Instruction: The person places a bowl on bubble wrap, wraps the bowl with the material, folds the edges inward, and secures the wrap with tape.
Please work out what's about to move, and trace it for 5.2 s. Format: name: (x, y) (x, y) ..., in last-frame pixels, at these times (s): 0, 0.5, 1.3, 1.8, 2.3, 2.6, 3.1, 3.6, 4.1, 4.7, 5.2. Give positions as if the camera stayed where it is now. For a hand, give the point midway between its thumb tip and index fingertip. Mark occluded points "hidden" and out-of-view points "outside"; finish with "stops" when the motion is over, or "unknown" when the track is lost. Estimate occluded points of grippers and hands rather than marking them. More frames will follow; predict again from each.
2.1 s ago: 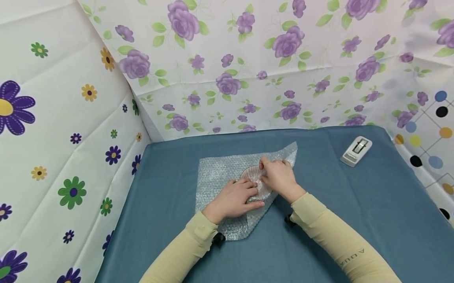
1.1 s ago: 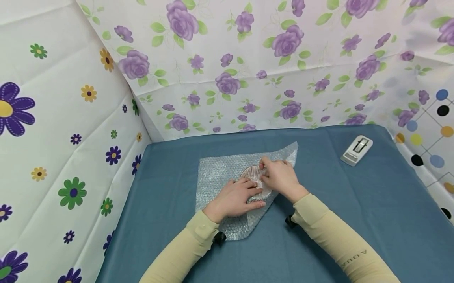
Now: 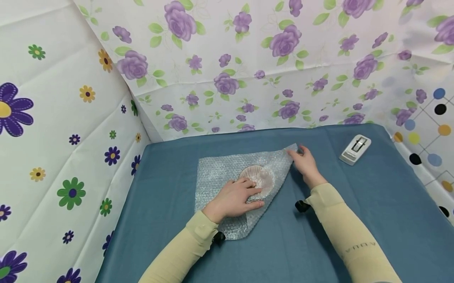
right hand: (291, 147) (288, 154) (290, 152) (291, 150) (293, 149) (292, 148) (285, 151) (279, 155) (275, 158) (271, 166) (267, 170)

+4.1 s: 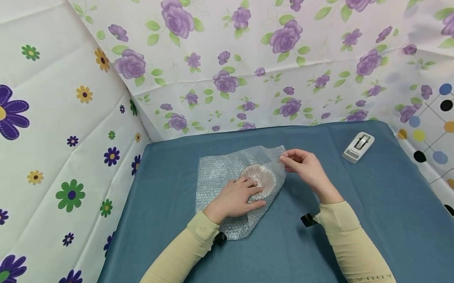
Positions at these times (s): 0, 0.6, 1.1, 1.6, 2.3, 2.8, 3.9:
clear bubble wrap sheet: (236, 182) (236, 184) (235, 186) (235, 187) (233, 190) stops
left hand: (261, 194) (259, 196) (256, 194) (253, 197) (251, 198) (251, 197) (245, 191)
right hand: (276, 157) (272, 165) (268, 169) (266, 170) (261, 174) (257, 177) (253, 184)

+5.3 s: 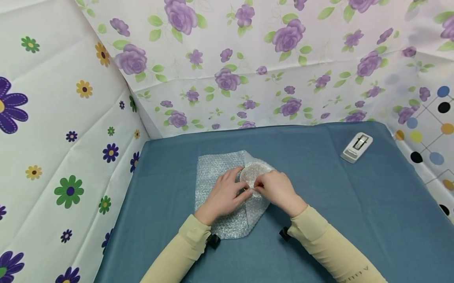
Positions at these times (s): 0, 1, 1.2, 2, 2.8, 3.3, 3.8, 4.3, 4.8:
left hand: (247, 190) (247, 190) (247, 191) (247, 191) (216, 166) (192, 160) (193, 158) (198, 156) (209, 156)

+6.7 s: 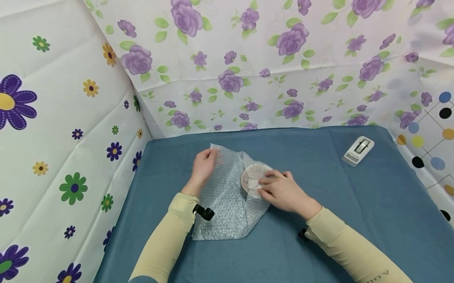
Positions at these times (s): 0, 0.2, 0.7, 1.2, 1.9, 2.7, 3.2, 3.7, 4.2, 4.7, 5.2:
clear bubble wrap sheet: (233, 193) (234, 192) (236, 192) (238, 193) (242, 194) (245, 194) (246, 196) stops
left hand: (217, 151) (219, 150) (226, 149) (230, 158) (236, 164) (246, 169) (249, 174) (253, 180) (254, 183) (257, 184) (260, 185)
right hand: (255, 190) (255, 190) (255, 190) (255, 190) (255, 189) (255, 189) (255, 188) (257, 189) (264, 184) (266, 181) (267, 175)

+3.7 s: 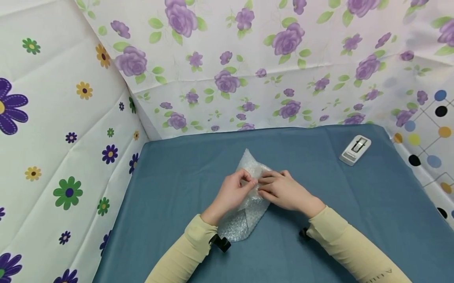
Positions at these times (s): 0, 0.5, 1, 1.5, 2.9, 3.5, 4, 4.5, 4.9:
left hand: (250, 181) (252, 183) (255, 185) (258, 185) (257, 191) (255, 192) (235, 195) (207, 209) (205, 221)
right hand: (254, 190) (262, 185) (264, 181) (265, 176) (267, 181) (264, 189) (263, 192) stops

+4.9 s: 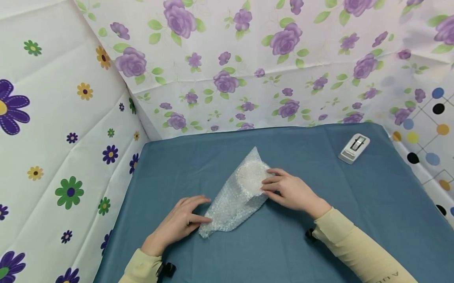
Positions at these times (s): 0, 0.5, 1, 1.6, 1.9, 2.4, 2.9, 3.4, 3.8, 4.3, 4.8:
clear bubble wrap sheet: (238, 195) (239, 193) (241, 191) (248, 183) (251, 179) stops
left hand: (205, 220) (203, 217) (208, 207) (224, 188) (234, 180) (240, 176) (246, 177) (247, 176) (247, 176) (247, 174) (250, 182)

